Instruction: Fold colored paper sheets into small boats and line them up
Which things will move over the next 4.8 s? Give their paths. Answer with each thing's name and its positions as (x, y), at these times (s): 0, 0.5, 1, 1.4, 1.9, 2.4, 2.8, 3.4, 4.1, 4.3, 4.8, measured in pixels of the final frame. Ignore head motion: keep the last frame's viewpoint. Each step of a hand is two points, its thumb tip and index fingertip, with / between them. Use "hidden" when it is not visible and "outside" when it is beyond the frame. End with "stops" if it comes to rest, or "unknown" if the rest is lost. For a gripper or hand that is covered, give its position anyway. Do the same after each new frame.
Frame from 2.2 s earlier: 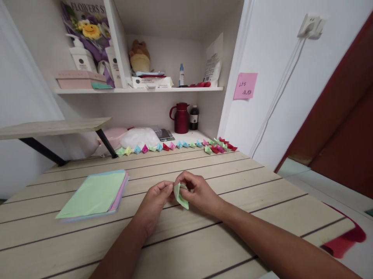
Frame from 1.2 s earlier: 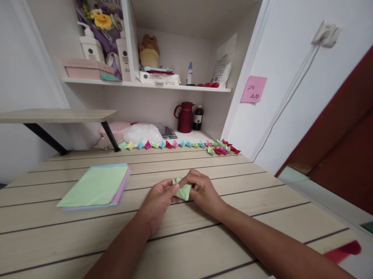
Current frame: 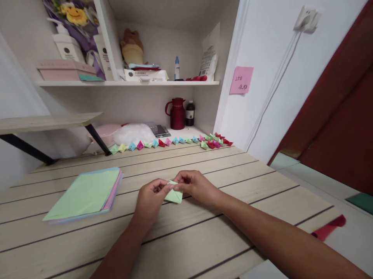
small folded light green paper: (174, 194) (174, 196) (170, 192) (166, 190) (165, 191) (177, 191) (181, 192) (178, 194) stops
left hand: (175, 186)/(173, 187) (176, 185)/(172, 185) (170, 180)/(166, 184) (165, 177)/(164, 183) (163, 179)/(163, 181) (164, 197)/(175, 191) (168, 203)/(177, 196) (172, 202)/(175, 198) (171, 192)/(170, 197) (170, 192)/(170, 197) (170, 195)/(171, 194)
right hand: (173, 189)/(176, 187) (174, 189)/(176, 194) (178, 179)/(172, 178) (172, 191)/(163, 181) (169, 194)/(172, 197) (183, 203)/(181, 198) (188, 196)/(180, 189) (182, 193)/(182, 194) (180, 190)/(182, 190) stops

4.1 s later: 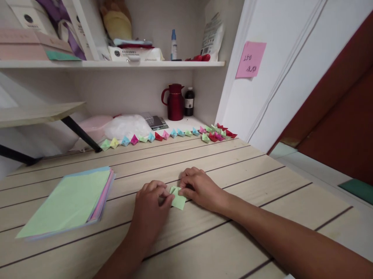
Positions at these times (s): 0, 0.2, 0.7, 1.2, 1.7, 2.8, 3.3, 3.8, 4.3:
small folded light green paper: (178, 198) (178, 198) (178, 198) (176, 196) (177, 195) (173, 196) (171, 200) (171, 192) (169, 186)
left hand: (170, 196)/(169, 202) (169, 196)/(169, 201) (168, 199)/(169, 198) (161, 213)/(177, 193) (160, 212)/(173, 194) (155, 210)/(166, 193) (156, 208)/(167, 195) (164, 198)/(168, 196) (168, 191)/(169, 205)
right hand: (180, 193)/(182, 192) (177, 191)/(181, 191) (177, 191)/(184, 191) (177, 190)/(183, 190) (183, 186)/(182, 182) (179, 188)/(173, 183) (176, 210)/(164, 194) (172, 201)/(164, 192) (171, 185)/(173, 185)

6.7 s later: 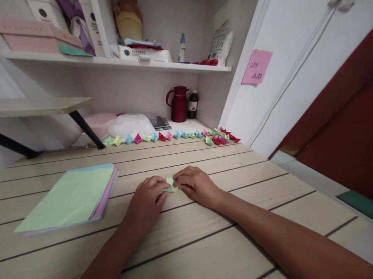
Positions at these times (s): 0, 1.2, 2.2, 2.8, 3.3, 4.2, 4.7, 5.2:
small folded light green paper: (170, 185) (171, 191) (172, 191) (174, 189) (175, 192) (169, 190) (173, 188) (168, 196)
left hand: (165, 192)/(171, 187) (166, 201)/(169, 192) (166, 198)/(170, 196) (169, 194)/(171, 199) (169, 192)/(168, 200) (161, 194)/(163, 182) (149, 207)/(168, 188) (143, 217)/(166, 197)
right hand: (178, 187)/(174, 188) (180, 193)/(177, 195) (181, 194)/(174, 197) (181, 192)/(180, 191) (177, 188)/(180, 190) (171, 190)/(182, 189) (189, 178)/(180, 175) (183, 205)/(174, 196)

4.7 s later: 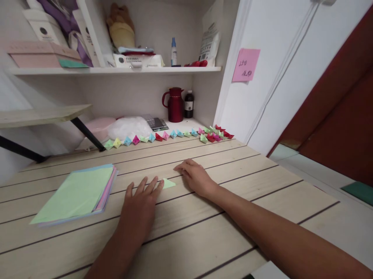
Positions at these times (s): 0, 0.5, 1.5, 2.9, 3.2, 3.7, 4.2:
small folded light green paper: (167, 184) (162, 190) (159, 190) (167, 166) (164, 171) (160, 166) (164, 169)
left hand: (145, 200)/(163, 184) (140, 209)/(161, 192) (154, 195)/(153, 191) (167, 172)/(159, 163) (169, 176)/(165, 169) (158, 166)/(157, 166) (161, 167)/(166, 166)
right hand: (182, 174)/(174, 171) (175, 198)/(168, 190) (168, 190)/(163, 188) (175, 168)/(171, 168) (173, 170)/(167, 172) (169, 164)/(165, 157) (166, 170)/(159, 164)

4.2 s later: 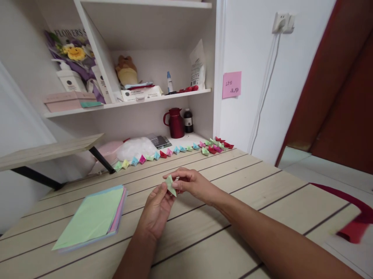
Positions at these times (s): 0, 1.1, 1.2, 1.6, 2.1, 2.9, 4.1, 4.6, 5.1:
small folded light green paper: (171, 185) (174, 188) (174, 188) (175, 189) (176, 190) (174, 189) (159, 187) (165, 188) (169, 187)
left hand: (168, 183)/(172, 182) (172, 184)/(174, 183) (172, 185)/(174, 183) (173, 186)/(176, 183) (175, 187)/(177, 185) (170, 184)/(173, 185) (159, 182)/(165, 181) (165, 181)/(169, 174) (169, 182)/(176, 179)
right hand: (172, 185)/(166, 181) (176, 186)/(168, 182) (176, 187)/(168, 182) (176, 187)/(168, 184) (180, 188)/(170, 185) (179, 189)/(172, 186) (175, 189)/(169, 172) (166, 196)/(167, 198) (166, 197)/(170, 205)

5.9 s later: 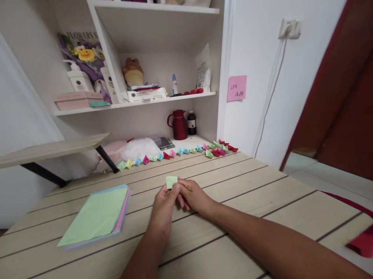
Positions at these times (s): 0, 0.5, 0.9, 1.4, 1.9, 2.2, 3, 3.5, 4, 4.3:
small folded light green paper: (171, 182) (176, 179) (176, 180) (178, 182) (178, 190) (178, 192) stops
left hand: (180, 184)/(183, 180) (177, 186)/(175, 188) (174, 185)/(172, 184) (174, 187)/(175, 186) (174, 189)/(176, 185) (175, 190)/(177, 189) (174, 190)/(176, 190) stops
right hand: (174, 183)/(177, 195) (178, 180)/(181, 195) (177, 188)/(178, 182) (181, 183)/(181, 181) (182, 191)/(182, 190) (181, 192)/(182, 192) (180, 195)/(177, 188) (183, 189)/(182, 190) stops

